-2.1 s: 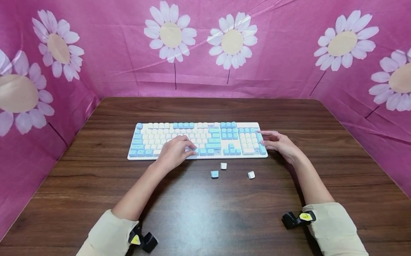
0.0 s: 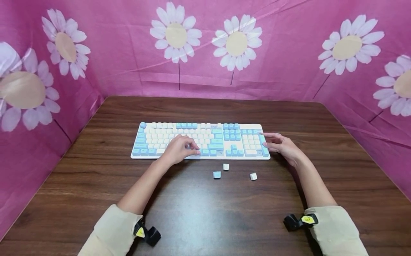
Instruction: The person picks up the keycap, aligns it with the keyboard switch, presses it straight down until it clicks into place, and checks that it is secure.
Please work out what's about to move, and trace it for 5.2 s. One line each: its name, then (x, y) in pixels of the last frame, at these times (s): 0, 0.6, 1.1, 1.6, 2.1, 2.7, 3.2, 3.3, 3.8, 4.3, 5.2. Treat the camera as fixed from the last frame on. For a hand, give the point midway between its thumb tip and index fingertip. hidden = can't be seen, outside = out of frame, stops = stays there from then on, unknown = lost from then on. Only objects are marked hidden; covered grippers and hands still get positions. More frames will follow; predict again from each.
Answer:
left hand: (203, 152) (203, 153) (203, 153) (202, 153) (201, 153) (202, 153) (201, 153) (201, 153) (185, 138) (149, 131) (141, 132)

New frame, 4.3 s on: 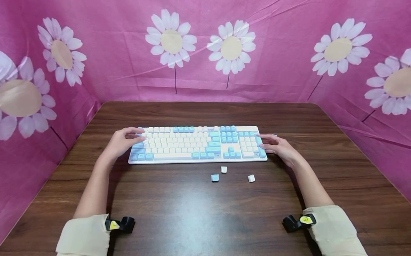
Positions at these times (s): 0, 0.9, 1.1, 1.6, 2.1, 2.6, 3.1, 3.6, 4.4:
left hand: (146, 135) (138, 137) stops
right hand: (265, 141) (265, 140) (265, 141) (265, 141) (268, 136) (251, 138) (227, 160) (219, 174) (216, 180)

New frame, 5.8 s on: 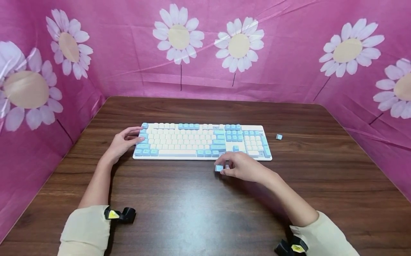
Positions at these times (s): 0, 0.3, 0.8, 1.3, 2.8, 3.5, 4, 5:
light blue keycap: (219, 169) (219, 161) (218, 151) (217, 145) (216, 125) (215, 126) (216, 125) (223, 148)
right hand: (222, 171) (221, 162) (221, 152) (220, 146) (220, 125) (220, 125) (220, 125) (228, 149)

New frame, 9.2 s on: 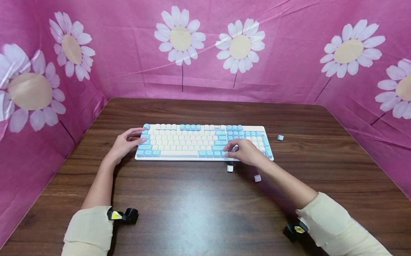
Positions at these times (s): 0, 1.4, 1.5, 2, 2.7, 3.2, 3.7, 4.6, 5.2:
right hand: (229, 154) (230, 155) (230, 156) (230, 155) (231, 156) (231, 154) (235, 159) (234, 172) (234, 172)

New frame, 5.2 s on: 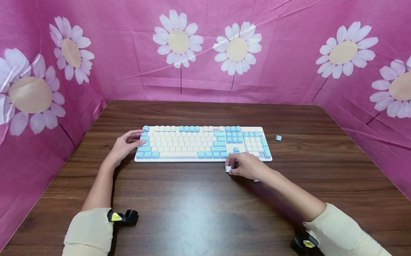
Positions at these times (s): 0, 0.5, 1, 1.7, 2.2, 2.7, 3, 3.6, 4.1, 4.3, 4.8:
white keycap: (228, 169) (228, 168) (227, 168) (225, 161) (223, 152) (221, 140) (221, 135) (221, 129) (216, 126) stops
right hand: (232, 172) (232, 172) (231, 171) (228, 163) (227, 154) (225, 141) (225, 135) (224, 129) (220, 126) stops

